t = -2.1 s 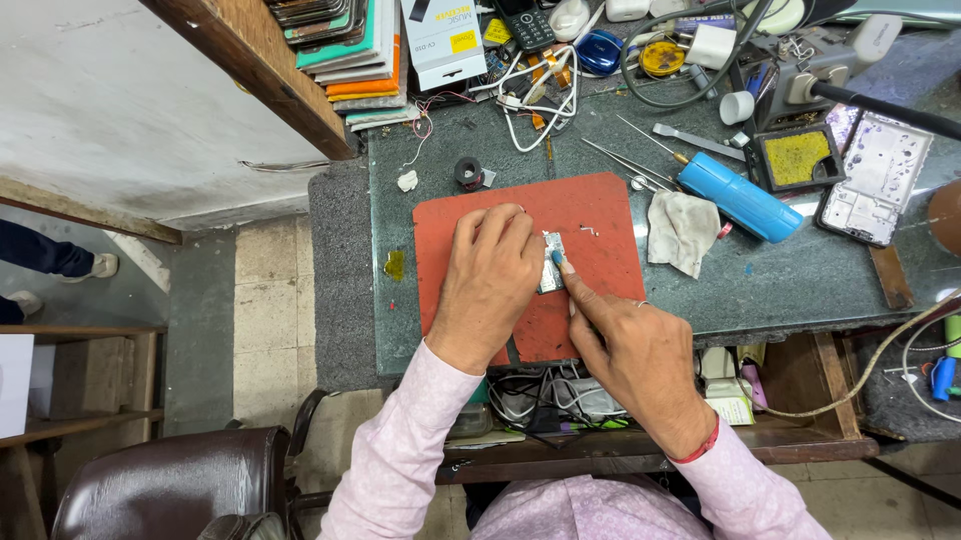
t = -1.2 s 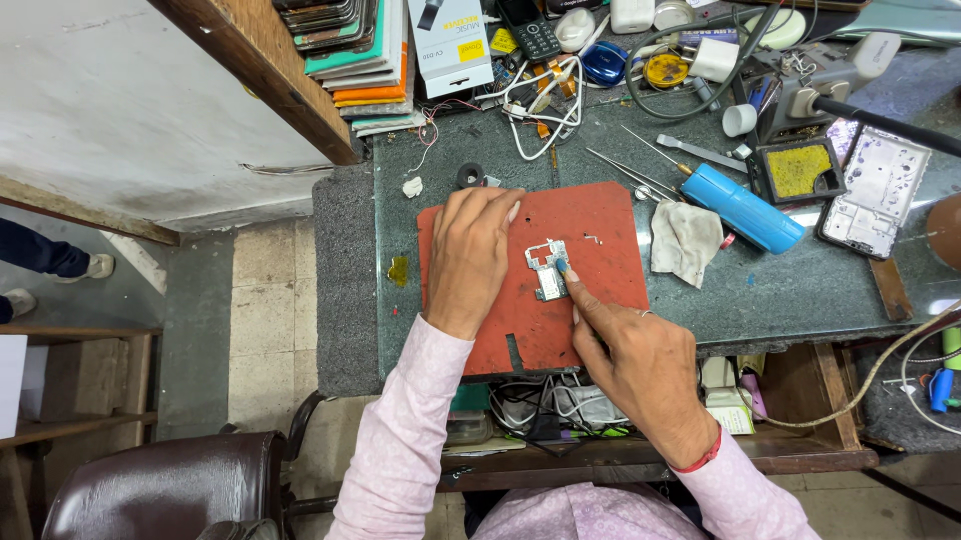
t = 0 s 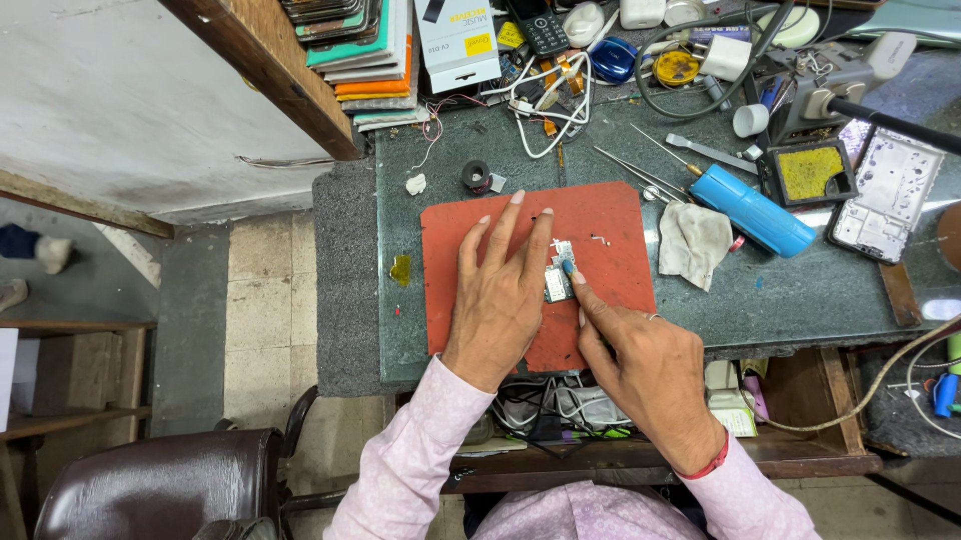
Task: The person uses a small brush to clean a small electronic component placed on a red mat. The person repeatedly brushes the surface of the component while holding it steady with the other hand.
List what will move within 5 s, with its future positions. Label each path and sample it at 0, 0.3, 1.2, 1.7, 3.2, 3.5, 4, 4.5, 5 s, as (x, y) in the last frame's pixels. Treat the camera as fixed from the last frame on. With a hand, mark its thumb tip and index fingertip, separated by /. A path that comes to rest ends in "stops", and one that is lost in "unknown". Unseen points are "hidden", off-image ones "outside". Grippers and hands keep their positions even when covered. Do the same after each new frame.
left hand: (534, 265)/(543, 210) (540, 252)/(543, 196) (538, 264)/(543, 217) (504, 250)/(520, 174) (523, 244)/(518, 223) (547, 310)/(536, 246) (545, 307)/(529, 248) stops

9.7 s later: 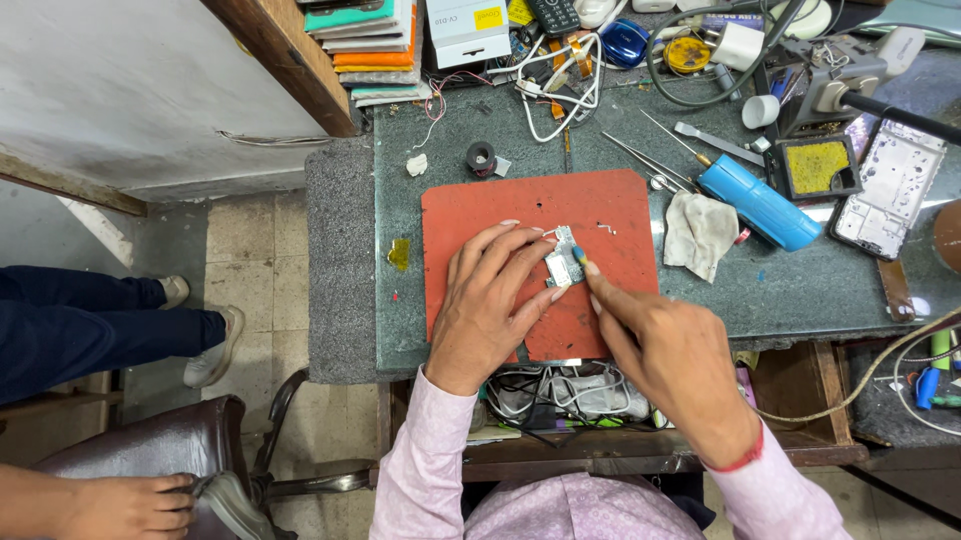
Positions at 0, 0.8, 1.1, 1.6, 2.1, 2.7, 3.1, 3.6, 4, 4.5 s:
right hand: (603, 315)/(591, 269) (596, 311)/(584, 267) (606, 328)/(591, 281) (603, 327)/(588, 281) (600, 320)/(586, 275) (593, 308)/(581, 269) (594, 305)/(583, 264) (590, 313)/(579, 274) (593, 295)/(585, 263) (597, 296)/(588, 257)

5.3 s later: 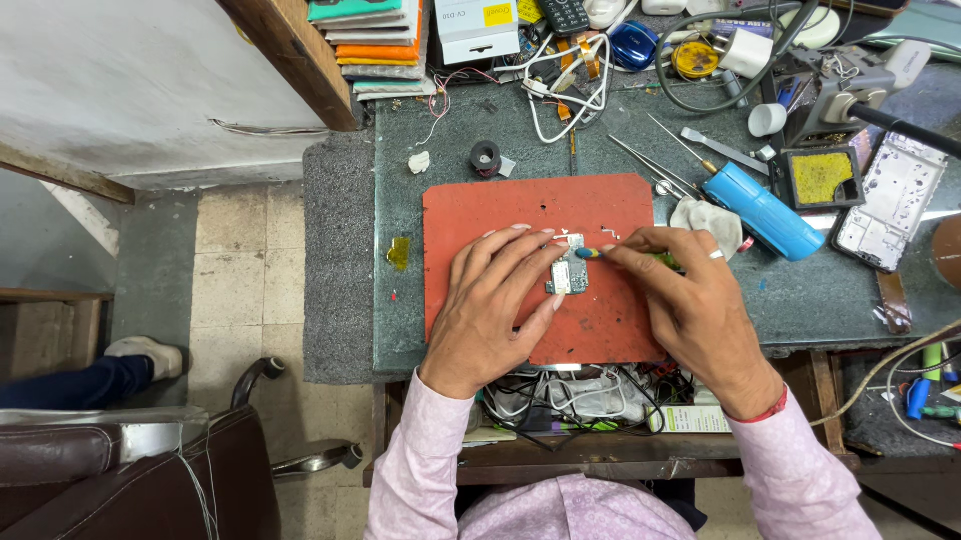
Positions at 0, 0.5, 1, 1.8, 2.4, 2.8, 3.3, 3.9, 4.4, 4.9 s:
green toothbrush with blue head: (604, 253) (594, 247) (586, 244) (588, 254) (584, 259) (588, 241) (591, 242) (585, 256) stops
right hand: (650, 278)/(615, 250) (623, 265)/(598, 240) (625, 261)/(594, 237) (600, 258)/(597, 243) (597, 259)/(591, 254) (609, 245)/(601, 238) (614, 245)/(601, 235) (597, 261)/(595, 253) (597, 257)/(592, 250) (592, 263)/(591, 253)

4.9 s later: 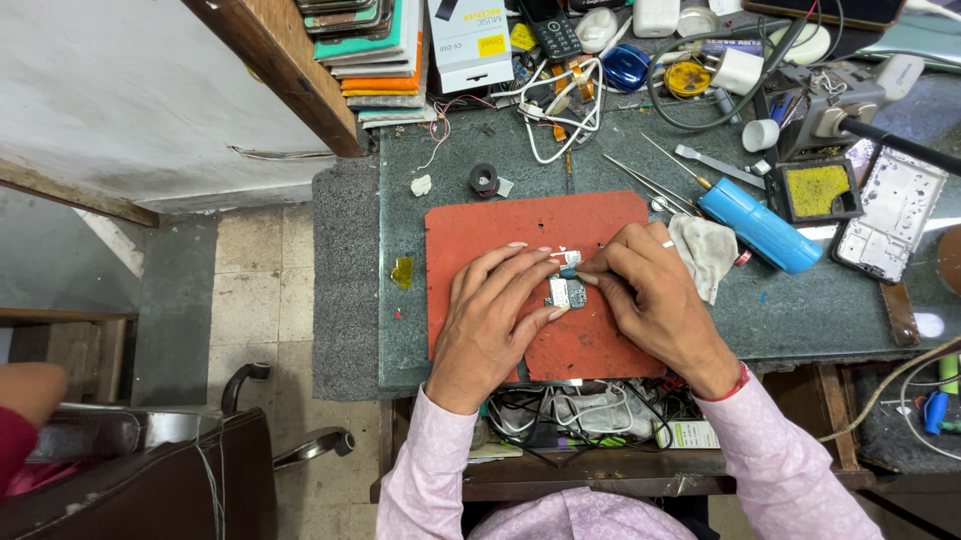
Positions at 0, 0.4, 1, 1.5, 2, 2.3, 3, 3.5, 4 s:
right hand: (589, 278)/(587, 268) (599, 274)/(591, 268) (600, 271)/(593, 262) (601, 271)/(594, 262) (602, 272)/(593, 263) (603, 271)/(597, 263) (600, 279)/(586, 269) (625, 284)/(588, 265) (633, 281)/(592, 259)

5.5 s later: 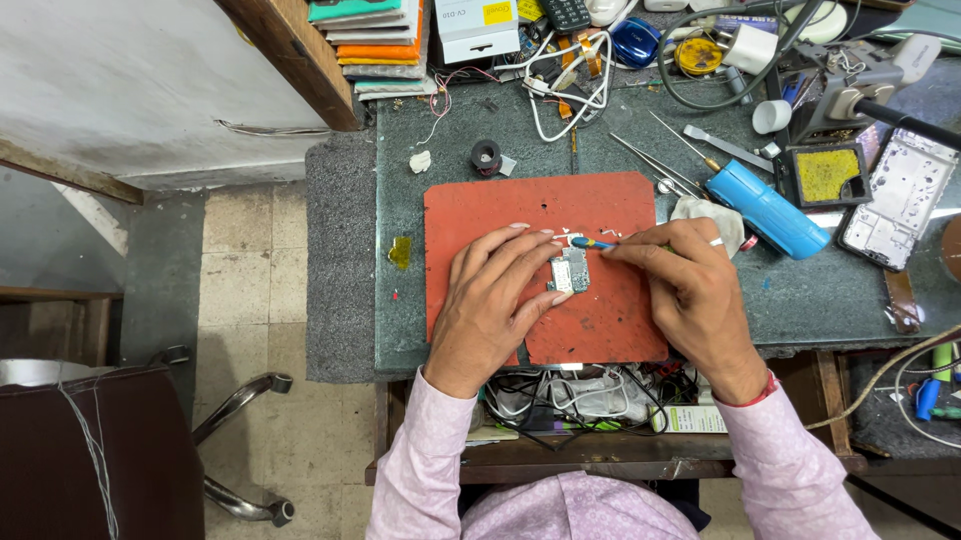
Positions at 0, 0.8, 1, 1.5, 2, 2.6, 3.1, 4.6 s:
green toothbrush with blue head: (605, 246) (590, 250) (590, 253) (583, 264) (630, 264) (575, 256) (572, 256) (574, 266)
right hand: (655, 269)/(614, 247) (653, 282)/(605, 248) (656, 280)/(603, 250) (646, 289)/(591, 263) (649, 286)/(591, 248) (618, 306)/(582, 258) (590, 311)/(576, 263) (591, 326)/(580, 277)

